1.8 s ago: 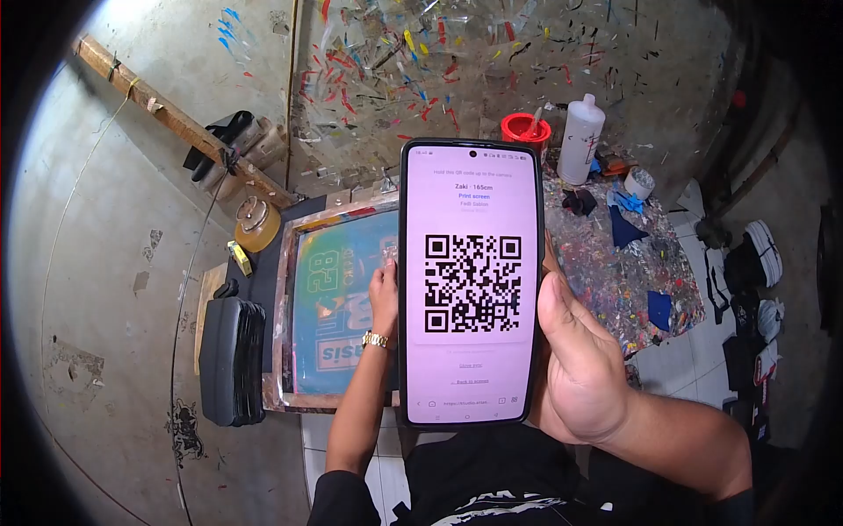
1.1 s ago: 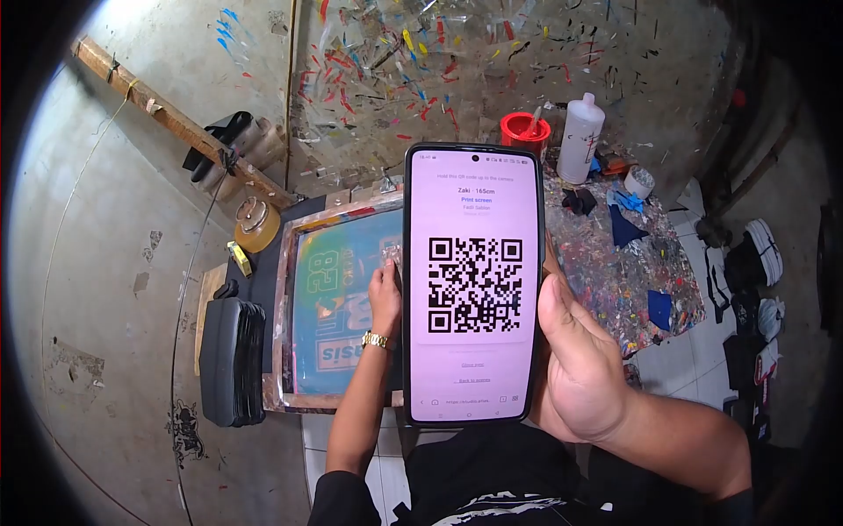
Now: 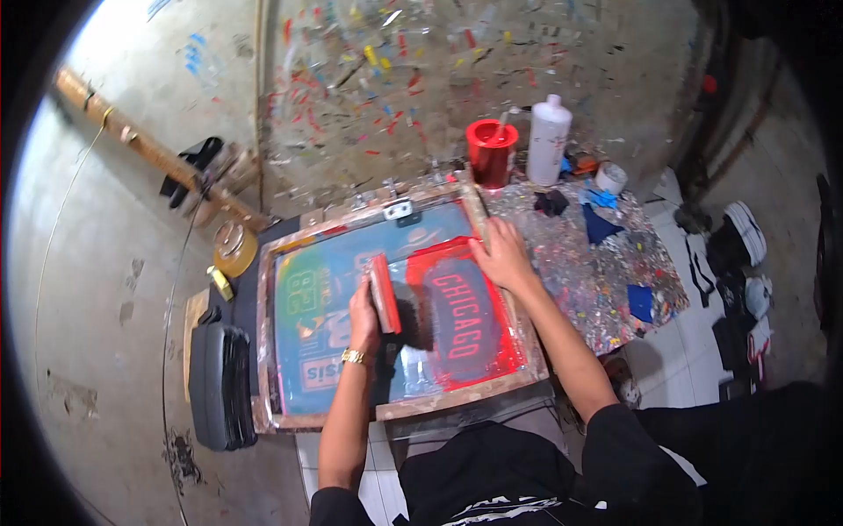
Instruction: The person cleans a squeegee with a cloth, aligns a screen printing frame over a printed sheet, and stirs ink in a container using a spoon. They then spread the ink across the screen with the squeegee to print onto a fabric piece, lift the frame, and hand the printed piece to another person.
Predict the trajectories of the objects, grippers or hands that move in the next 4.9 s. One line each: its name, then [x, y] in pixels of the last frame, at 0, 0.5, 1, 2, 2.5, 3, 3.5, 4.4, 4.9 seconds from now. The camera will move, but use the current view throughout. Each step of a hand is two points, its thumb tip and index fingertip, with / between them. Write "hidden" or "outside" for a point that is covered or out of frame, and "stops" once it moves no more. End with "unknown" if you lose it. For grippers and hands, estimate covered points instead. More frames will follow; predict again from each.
wooden squeegee with red blade: [382, 293] [383, 296] [419, 316] [423, 320] [416, 323] [434, 353] [416, 337] [422, 357] [423, 314]
dark navy rag: [549, 203] [550, 201] [534, 222] [380, 358] [377, 361] [426, 300] [421, 352] [329, 308] [385, 377]
left hand: [363, 276]/[385, 283] [370, 274]/[396, 282] [425, 304]/[448, 311] [385, 292]/[409, 302] [381, 295]/[413, 298] [405, 320]/[430, 304] [402, 315]/[428, 313] [428, 315]/[475, 308] [421, 312]/[452, 310]
right hand: [475, 243]/[490, 219] [547, 204]/[550, 202] [546, 222]/[539, 216] [447, 336]/[443, 324] [439, 350]/[435, 337] [439, 330]/[437, 315] [432, 363]/[426, 349] [412, 320]/[415, 281] [428, 386]/[407, 372]

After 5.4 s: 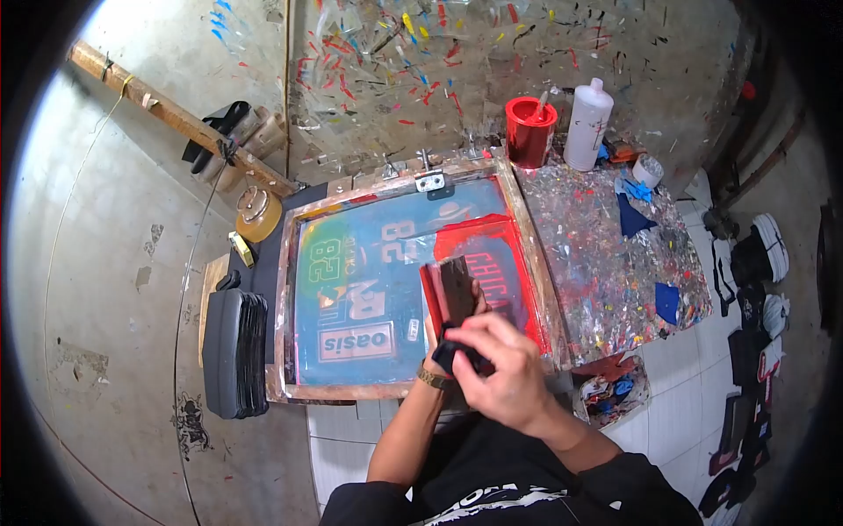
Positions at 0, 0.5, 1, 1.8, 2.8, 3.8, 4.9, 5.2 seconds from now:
wooden squeegee with red blade: [448, 297] [412, 306] [434, 303] [438, 302] [447, 300] [423, 302] [419, 302] [417, 300]
dark navy rag: [454, 355] [449, 390] [453, 367] [451, 354] [443, 334] [447, 373] [461, 343] [462, 345]
left hand: [436, 287]/[469, 279] [413, 280]/[436, 277] [425, 284]/[459, 287] [427, 286]/[457, 278] [447, 319]/[471, 298] [419, 289]/[452, 285] [406, 283]/[433, 274] [402, 281]/[430, 273]
right hand: [457, 356]/[453, 334] [446, 387]/[444, 364] [453, 364]/[451, 339] [456, 355]/[452, 339] [463, 338]/[446, 318] [437, 376]/[434, 359] [446, 337]/[442, 328] [447, 341]/[447, 333]

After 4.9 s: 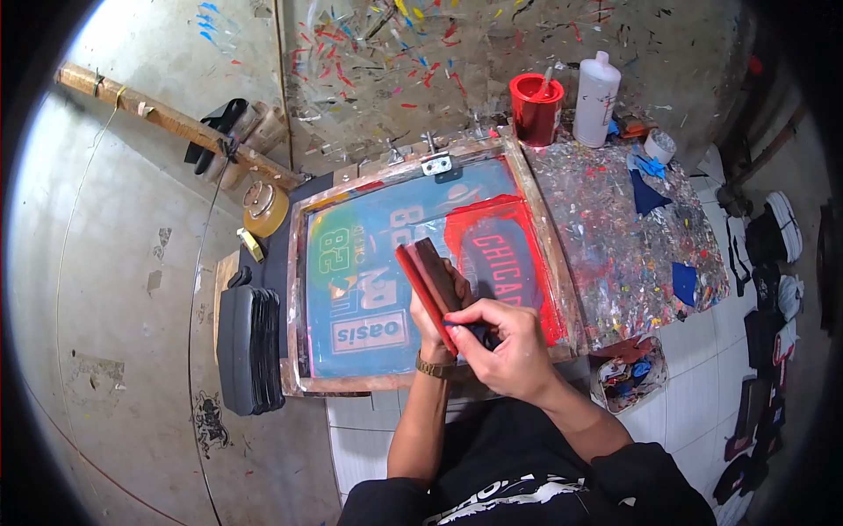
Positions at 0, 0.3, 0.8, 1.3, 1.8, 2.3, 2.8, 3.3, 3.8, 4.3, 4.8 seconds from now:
wooden squeegee with red blade: [429, 289] [427, 287] [428, 292] [446, 291] [454, 296] [455, 310] [451, 299] [455, 301] [444, 302] [472, 319] [455, 294]
dark navy rag: [472, 333] [473, 335] [481, 330] [462, 315] [476, 320] [481, 304] [476, 332] [478, 327] [448, 346] [509, 298] [499, 267]
left hand: [414, 271]/[443, 260] [411, 269]/[439, 260] [424, 275]/[449, 269] [442, 287]/[472, 274] [442, 296]/[476, 284] [453, 301]/[481, 292] [438, 291]/[468, 288] [427, 299]/[466, 289] [418, 309]/[459, 299] [436, 288]/[459, 287] [423, 267]/[421, 282]
right hand: [456, 327]/[452, 318] [458, 331]/[457, 322] [473, 318]/[465, 302] [451, 318]/[447, 294] [456, 313]/[456, 296] [461, 299]/[461, 284] [460, 328]/[455, 315] [461, 321]/[461, 307] [452, 354]/[439, 340] [492, 294]/[488, 281] [489, 270]/[490, 251]

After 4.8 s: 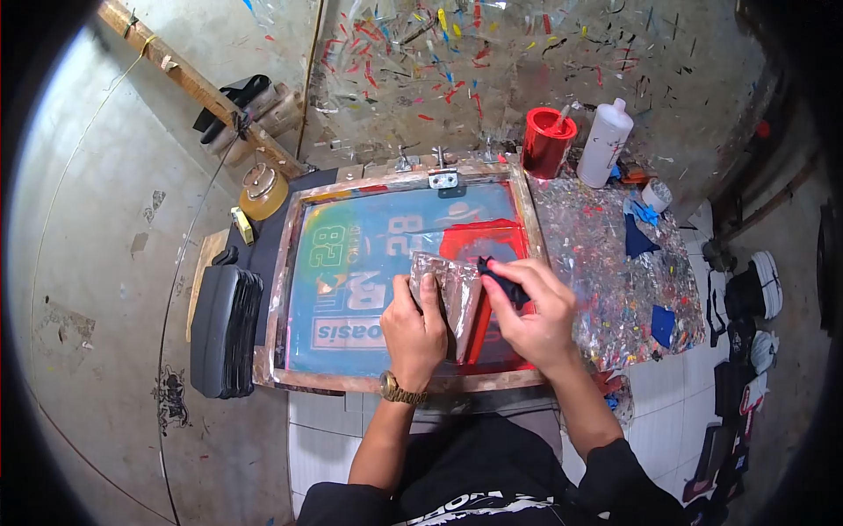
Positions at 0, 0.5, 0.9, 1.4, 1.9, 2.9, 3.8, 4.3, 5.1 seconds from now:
wooden squeegee with red blade: [452, 305] [435, 298] [434, 304] [437, 302] [429, 295] [455, 284] [464, 290] [467, 290] [466, 262]
dark navy rag: [503, 284] [482, 313] [479, 324] [477, 320] [469, 356] [625, 176] stops
bright blue rag: [644, 213] [644, 213] [644, 213] [644, 213] [644, 213] hidden hidden [638, 132] [484, 225]
left hand: [426, 275]/[420, 290] [403, 268]/[402, 285] [400, 276]/[401, 291] [403, 272]/[406, 292] [396, 264]/[396, 284] [431, 256]/[445, 267] [444, 259]/[453, 272] [447, 257]/[456, 276] [440, 236]/[440, 254]
right hand: [492, 286]/[497, 268] [466, 304]/[470, 290] [462, 309]/[467, 297] [465, 318]/[467, 303] [458, 353]/[458, 337] [637, 178]/[638, 179] [612, 161]/[612, 150] [639, 135]/[636, 136] [493, 228]/[486, 212]

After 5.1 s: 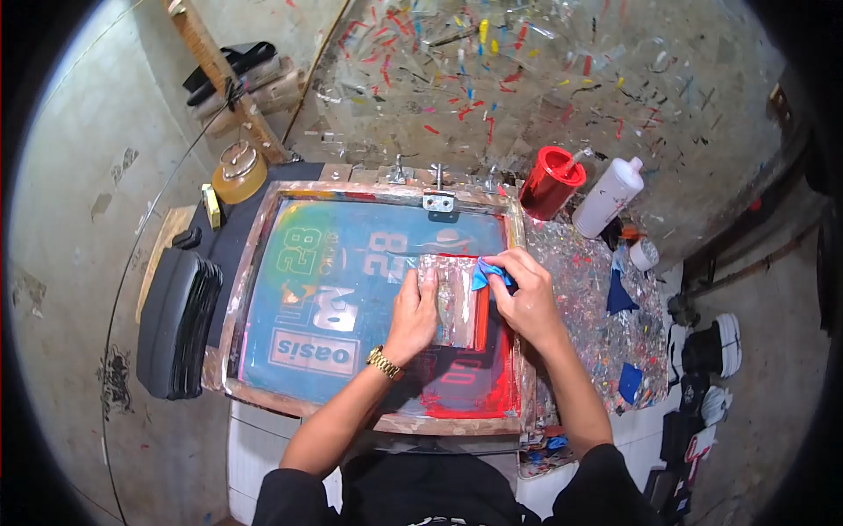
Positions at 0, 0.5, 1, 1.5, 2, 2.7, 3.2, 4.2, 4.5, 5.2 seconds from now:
wooden squeegee with red blade: [454, 301] [429, 291] [434, 291] [427, 277] [437, 283] [608, 266] [653, 230] [665, 231] stops
bright blue rag: [490, 274] [468, 335] [458, 288] [570, 302] [582, 305] [614, 328] [649, 263] [589, 342] [552, 375] [539, 381]
left hand: [432, 270]/[426, 286] [401, 261]/[407, 279] [401, 258]/[427, 264] [388, 255]/[411, 252] [397, 257]/[417, 259] [569, 251]/[583, 255] [607, 264]/[600, 263] [540, 336]/[555, 332] [517, 373]/[512, 357] [487, 356]/[493, 345]
right hand: [493, 274]/[489, 255] [484, 333]/[474, 321] [481, 301]/[462, 288] [606, 256]/[595, 277] [578, 315]/[581, 297] [606, 311]/[602, 294] [652, 238]/[647, 241] [565, 337]/[566, 313] [527, 370]/[523, 338] [509, 409]/[507, 377]

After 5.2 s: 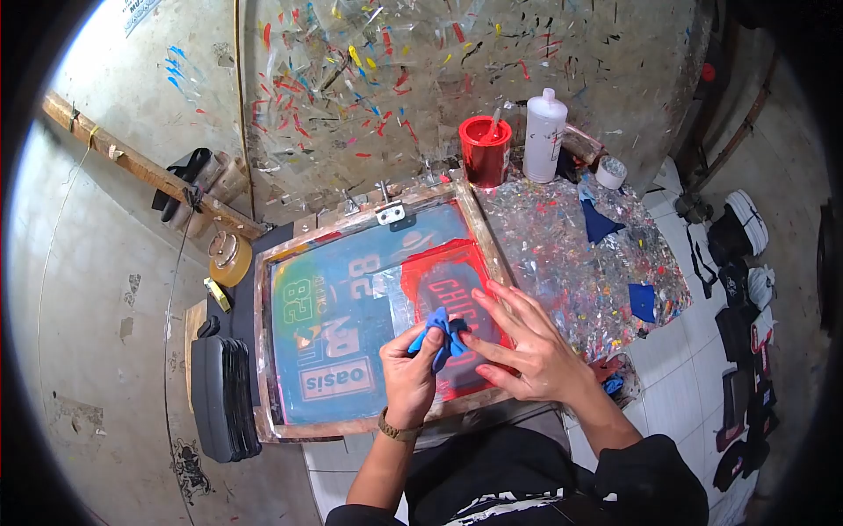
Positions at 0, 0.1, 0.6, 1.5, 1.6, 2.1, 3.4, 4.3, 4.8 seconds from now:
bright blue rag: [440, 334] [445, 336] [453, 338] [459, 346] [463, 343] [438, 306] [518, 349] [505, 342] [531, 314]
left hand: [437, 328]/[446, 317] [451, 332]/[454, 316] [452, 328]/[470, 345] [456, 338]/[467, 349] [456, 332]/[458, 343] [427, 316]/[439, 298] [505, 361]/[517, 319] [502, 355]/[500, 331] [484, 384]/[471, 325]
right hand: [483, 370]/[461, 340] [486, 371]/[468, 346] [477, 396]/[460, 355] [522, 375]/[466, 358] [536, 354]/[470, 358] [564, 311]/[483, 299] [512, 322]/[495, 284] [506, 303]/[482, 276] [524, 313]/[521, 324]

